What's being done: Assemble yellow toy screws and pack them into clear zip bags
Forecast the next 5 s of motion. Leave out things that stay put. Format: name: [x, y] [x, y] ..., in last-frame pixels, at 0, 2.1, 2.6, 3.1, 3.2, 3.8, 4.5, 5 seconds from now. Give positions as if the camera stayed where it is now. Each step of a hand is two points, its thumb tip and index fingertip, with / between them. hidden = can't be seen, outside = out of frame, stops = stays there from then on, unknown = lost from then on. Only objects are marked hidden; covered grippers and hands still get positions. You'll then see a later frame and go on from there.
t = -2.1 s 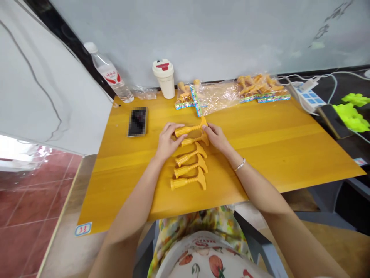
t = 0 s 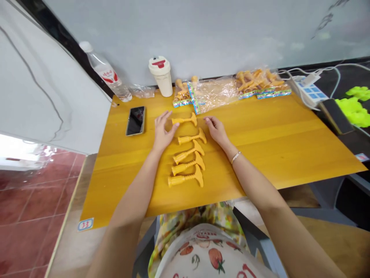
yellow toy hammer: [193, 137] [186, 120] [188, 116] stops
yellow toy hammer: [189, 152] [187, 129] stops
yellow toy hammer: [188, 164] [190, 141] stops
yellow toy hammer: [186, 178] [186, 178] [186, 178] [186, 178] [186, 178] [186, 178] [190, 157] [189, 156]
clear zip bag with colorful header: [214, 94] [214, 94] [214, 94] [204, 89] [198, 93] [138, 167] [126, 173] [128, 172]
right hand: [206, 117]/[203, 120] [196, 124]/[195, 116] [199, 121]/[197, 115] [222, 111]/[220, 108] [224, 110]/[223, 107] [221, 117]/[220, 115] [203, 152]/[202, 142] [202, 156]/[199, 146]

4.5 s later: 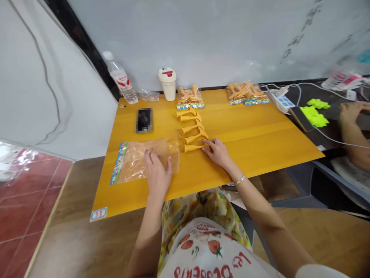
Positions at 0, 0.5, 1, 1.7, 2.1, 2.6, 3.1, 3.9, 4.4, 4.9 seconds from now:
yellow toy hammer: [196, 137] [196, 137] [196, 137] [196, 137] [196, 137] [196, 137] [194, 138] [208, 158] [188, 165] [167, 172]
yellow toy hammer: [197, 148] [197, 146] [199, 157] [171, 161] [158, 176] [156, 187] [157, 183] stops
clear zip bag with colorful header: [146, 160] [148, 158] [149, 158] [162, 159] [164, 162] [164, 175] [162, 177] [163, 177] [167, 173] [170, 172]
left hand: [169, 157]/[163, 157] [174, 158]/[163, 156] [167, 163]/[169, 163] [186, 168]/[188, 168] [189, 171]/[191, 171] [189, 172]/[189, 172] [188, 174]/[187, 172] [181, 168]/[183, 169] [187, 171]/[189, 170] [189, 173]/[191, 174]
right hand: [205, 146]/[204, 138] [206, 149]/[202, 141] [205, 157]/[203, 153] [189, 164]/[185, 158] [180, 174]/[171, 172] [180, 173]/[173, 174] [198, 142]/[194, 137] [209, 161]/[205, 153] [189, 168]/[190, 172] [180, 168]/[172, 160]

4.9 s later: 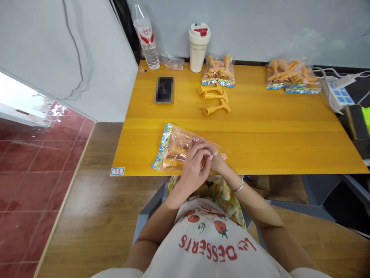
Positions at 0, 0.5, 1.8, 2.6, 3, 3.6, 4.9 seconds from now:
yellow toy hammer: [217, 108] [217, 108] [218, 107] [246, 156] [235, 157] [228, 161] [209, 150]
yellow toy hammer: [184, 150] hidden hidden [190, 144] stops
clear zip bag with colorful header: [186, 151] [194, 142] [188, 149] [186, 148] stops
left hand: [208, 156]/[210, 157] [206, 153]/[208, 154] [204, 149]/[198, 134] [207, 153]/[210, 154] [205, 151]/[208, 152] [205, 149]/[207, 151] [210, 154]/[212, 156]
right hand: [197, 148]/[189, 139] [214, 158]/[207, 146] [219, 110]/[216, 102] [259, 154]/[263, 146] [245, 161]/[254, 150] [226, 165]/[224, 151] [215, 170]/[214, 164]

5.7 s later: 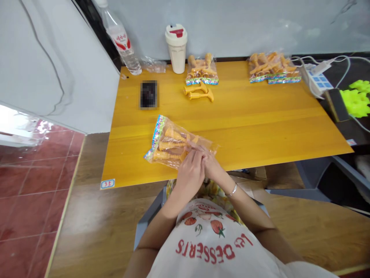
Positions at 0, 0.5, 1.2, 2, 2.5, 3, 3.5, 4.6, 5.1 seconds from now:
yellow toy hammer: [196, 88] [196, 88] [196, 88] [196, 88] [196, 88] [196, 88] [196, 88] [209, 83] [222, 151]
yellow toy hammer: [201, 95] [201, 95] [201, 95] [200, 94] [250, 121] [223, 155] hidden hidden hidden
clear zip bag with colorful header: [180, 145] [181, 144] [185, 146] [184, 145] [184, 145] [183, 143] [185, 143] [178, 142] [173, 139]
left hand: [203, 158]/[205, 160] [195, 152]/[195, 150] [171, 147]/[168, 138] [140, 148]/[142, 138] [168, 152]/[156, 142] [203, 152]/[204, 151] [207, 158]/[211, 158] [196, 146]/[185, 131] [200, 147]/[203, 146]
right hand: [193, 157]/[185, 146] [204, 148]/[198, 138] [214, 145]/[208, 140] [196, 101]/[193, 89] [255, 117]/[263, 107] [237, 159]/[241, 153] [207, 151]/[199, 149] [209, 89]/[209, 78] [233, 155]/[238, 149]

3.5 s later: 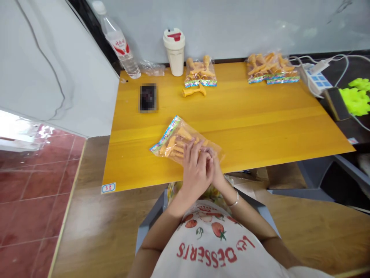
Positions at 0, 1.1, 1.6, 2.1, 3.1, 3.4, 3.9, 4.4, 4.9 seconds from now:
yellow toy hammer: [194, 91] [207, 85] [221, 152] hidden hidden hidden hidden hidden hidden
clear zip bag with colorful header: [185, 145] [177, 144] [173, 142] [178, 142] [174, 137] [179, 137] [177, 136] [181, 137] [190, 141]
left hand: [207, 160]/[211, 160] [196, 148]/[185, 133] [200, 149]/[203, 148] [207, 159]/[209, 156] [185, 146]/[184, 143] [191, 153]/[186, 143] [172, 167]/[175, 167] [170, 155]/[168, 161] [183, 159]/[196, 149]
right hand: [206, 153]/[199, 151] [208, 91]/[207, 80] [233, 157]/[238, 150] [201, 153]/[198, 139] [204, 150]/[199, 151] [213, 152]/[205, 148] [206, 154]/[201, 155] [199, 145]/[204, 153] [201, 146]/[200, 153]

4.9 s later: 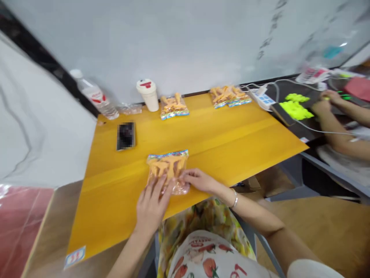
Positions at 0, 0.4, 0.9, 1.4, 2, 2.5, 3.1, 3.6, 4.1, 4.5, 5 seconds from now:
clear zip bag with colorful header: [168, 171] [184, 177] [210, 127] [197, 98] stops
clear zip bag of yellow toys: [221, 96] [221, 96] [221, 96] [221, 96] [221, 97] [204, 125] [177, 140] stops
left hand: [166, 192]/[175, 179] [179, 185]/[174, 167] [192, 137]/[193, 134] [204, 143]/[202, 138] [202, 141]/[200, 139] [185, 134]/[183, 134] [161, 136]/[159, 133] [154, 136]/[147, 133] [146, 136]/[142, 136] [154, 138]/[146, 137] [161, 141]/[160, 146]
right hand: [179, 175]/[181, 181] [186, 188]/[178, 174] [214, 114]/[215, 119] [199, 88]/[199, 94] [216, 97]/[220, 94] [199, 129]/[202, 124] [186, 126]/[188, 133] [197, 125]/[198, 124] [190, 128]/[189, 132] [189, 137]/[191, 140] [184, 135]/[182, 131]

